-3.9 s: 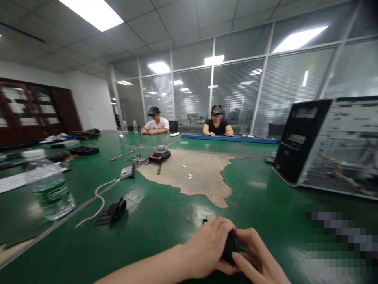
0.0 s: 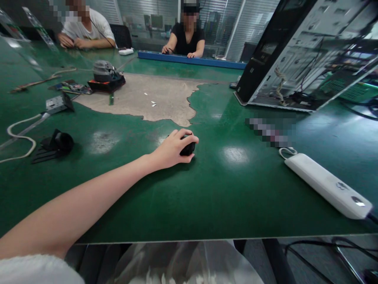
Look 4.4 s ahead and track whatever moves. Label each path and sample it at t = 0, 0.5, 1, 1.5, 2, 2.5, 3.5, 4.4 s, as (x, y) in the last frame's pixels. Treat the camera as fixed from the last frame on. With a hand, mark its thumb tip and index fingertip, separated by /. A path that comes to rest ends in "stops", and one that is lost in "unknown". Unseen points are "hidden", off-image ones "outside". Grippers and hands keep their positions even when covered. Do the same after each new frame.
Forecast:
left hand: (193, 155)/(200, 144) (193, 156)/(199, 144) (193, 156)/(201, 143) (195, 155)/(202, 134) (195, 158)/(199, 137) stops

